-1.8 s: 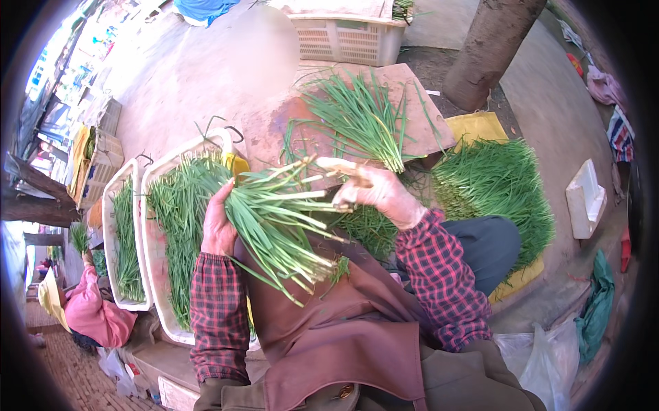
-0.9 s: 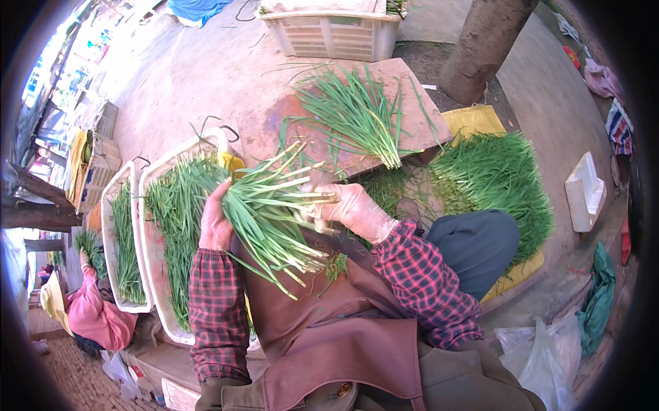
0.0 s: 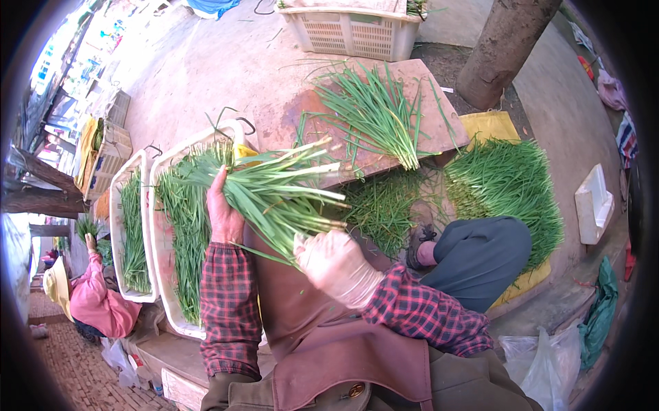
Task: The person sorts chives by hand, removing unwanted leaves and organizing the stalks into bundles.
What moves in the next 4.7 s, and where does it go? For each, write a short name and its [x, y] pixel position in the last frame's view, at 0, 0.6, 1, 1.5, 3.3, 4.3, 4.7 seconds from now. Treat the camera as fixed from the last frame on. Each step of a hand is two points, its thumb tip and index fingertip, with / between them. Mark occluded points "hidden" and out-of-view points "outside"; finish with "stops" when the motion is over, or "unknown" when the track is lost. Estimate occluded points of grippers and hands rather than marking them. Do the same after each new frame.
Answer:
bunch of green chives: [259, 191] [257, 187] [256, 183] [259, 182] [244, 177] [262, 185] [241, 165]
left hand: [222, 168]/[234, 162] [220, 167]/[226, 162] [223, 165]/[224, 159] [218, 170]/[226, 164] [201, 181]/[208, 177] [234, 167]/[234, 163] [210, 142]/[213, 137]
right hand: [308, 250]/[303, 238] [303, 231]/[307, 219] [289, 202]/[287, 205] [391, 184]/[373, 190] [335, 219]/[330, 224] [379, 168]/[381, 151] [393, 198]/[396, 185]

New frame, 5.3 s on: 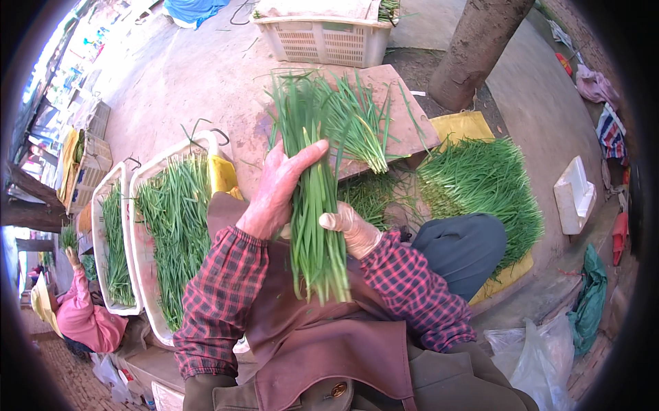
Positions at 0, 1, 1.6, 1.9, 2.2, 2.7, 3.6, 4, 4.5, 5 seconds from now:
bunch of green chives: [314, 195] [310, 191] [288, 208] [289, 211] [292, 210] [287, 200] [272, 197] [258, 192] [258, 169] [310, 155]
single chive leaf: hidden hidden hidden hidden hidden hidden hidden [310, 232] [332, 246] hidden
left hand: [318, 144]/[317, 141] [311, 266]/[320, 249] [304, 271]/[306, 260] [305, 276]/[308, 263] [304, 275]/[304, 268] [302, 259]/[300, 256] [273, 252]/[283, 246] [274, 237]/[278, 233] [282, 215]/[283, 211] [258, 187]/[268, 151]
right hand: [326, 216]/[294, 206] [306, 221]/[299, 210] [332, 209]/[328, 201] [318, 189]/[316, 150] [318, 195]/[318, 187] [353, 193]/[343, 186] [328, 222]/[329, 195] [341, 233]/[331, 224] [387, 245]/[376, 235] [300, 217]/[291, 208]

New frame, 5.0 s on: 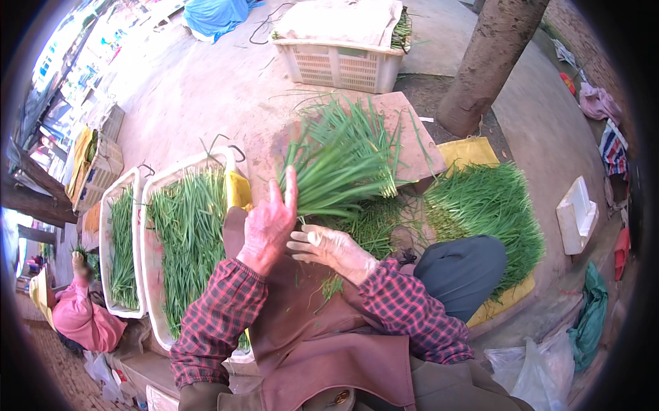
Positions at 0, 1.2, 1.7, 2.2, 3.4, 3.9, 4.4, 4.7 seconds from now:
bunch of green chives: [324, 177] [333, 199] [322, 203] [320, 204] [305, 199] [313, 198] stops
single chive leaf: hidden hidden hidden hidden hidden hidden [349, 222] [358, 243]
left hand: [274, 205]/[285, 171] [319, 265]/[333, 255] [330, 267]/[332, 252] [339, 255]/[336, 240] [324, 239]/[323, 236] [337, 251]/[333, 244] [315, 239]/[322, 236] [329, 238]/[326, 234]
right hand: [313, 235]/[303, 226] [330, 232]/[318, 222] [337, 232]/[326, 223] [323, 236]/[332, 234] [363, 235]/[356, 236] [327, 205]/[332, 199] [360, 208]/[355, 205] [373, 238]/[367, 233]

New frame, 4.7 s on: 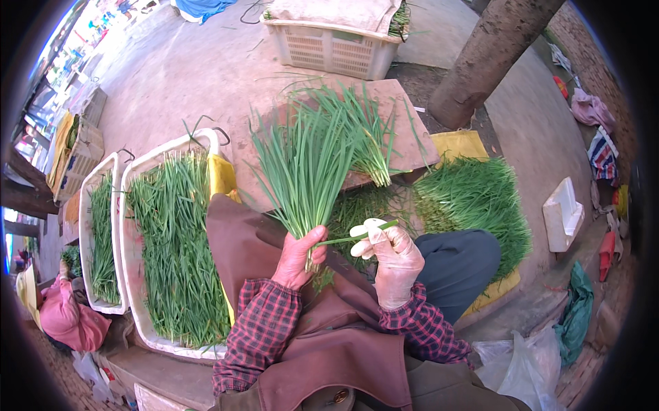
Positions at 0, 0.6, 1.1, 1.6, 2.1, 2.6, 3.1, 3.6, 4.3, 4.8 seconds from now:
bunch of green chives: [304, 185] [301, 189] [298, 258] [296, 268] [296, 272] [294, 273] [284, 251] [284, 243] [263, 208] [292, 206]
left hand: [322, 230]/[318, 225] [317, 242]/[315, 236] [285, 331]/[289, 320] [282, 338]/[284, 327] [285, 337]/[286, 328] [284, 340]/[284, 331] [266, 320]/[272, 306] [266, 316]/[272, 303] [248, 278]/[244, 269] [217, 237]/[236, 205]
right hand: [373, 232]/[366, 226] [380, 228]/[379, 225] [380, 208]/[373, 194] [347, 250]/[341, 237] [358, 230]/[356, 228] [331, 240]/[331, 249] [399, 195]/[393, 195] [349, 246]/[344, 233] [371, 222]/[361, 226] [412, 221]/[404, 216]

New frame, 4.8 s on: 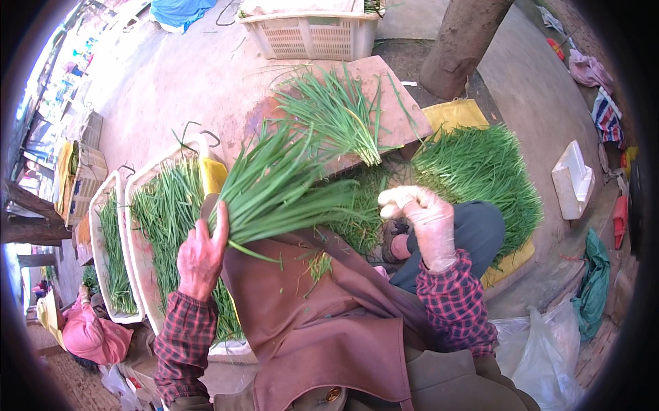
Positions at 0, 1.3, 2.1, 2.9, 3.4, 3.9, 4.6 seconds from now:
bunch of green chives: [276, 197] [278, 239] [280, 252] [286, 267] [291, 262] [289, 271] [283, 251]
left hand: [209, 236]/[221, 203] [221, 280]/[230, 257] [223, 287]/[231, 272] [225, 288]/[240, 277] [233, 288]/[250, 275] [233, 290]/[249, 275] [221, 282]/[231, 265]
right hand: [396, 198]/[388, 194] [314, 235]/[312, 217] [374, 187]/[366, 182] [295, 227]/[302, 227] [332, 193]/[325, 196] [285, 246]/[290, 238] [353, 186]/[350, 185]

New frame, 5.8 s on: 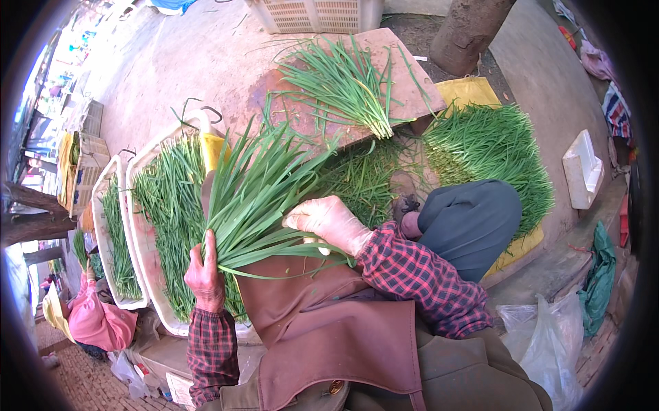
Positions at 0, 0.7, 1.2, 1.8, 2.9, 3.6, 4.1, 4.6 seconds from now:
bunch of green chives: [257, 206] [256, 143] [328, 145] [320, 158] [319, 158] [310, 159] [308, 158] [317, 150]
left hand: [204, 261]/[207, 230] [212, 211]/[211, 172] [336, 229]/[285, 174] [310, 210]/[339, 206] [333, 222]/[337, 205] [336, 210]/[329, 198] [339, 216]/[328, 198] [338, 217]/[330, 193]
right hand: [292, 220]/[287, 223] [319, 222]/[326, 198] [324, 164]/[313, 164] [335, 176]/[318, 181] [336, 178]/[331, 174] [338, 211]/[334, 191] [361, 171]/[356, 170] [324, 210]/[320, 201]

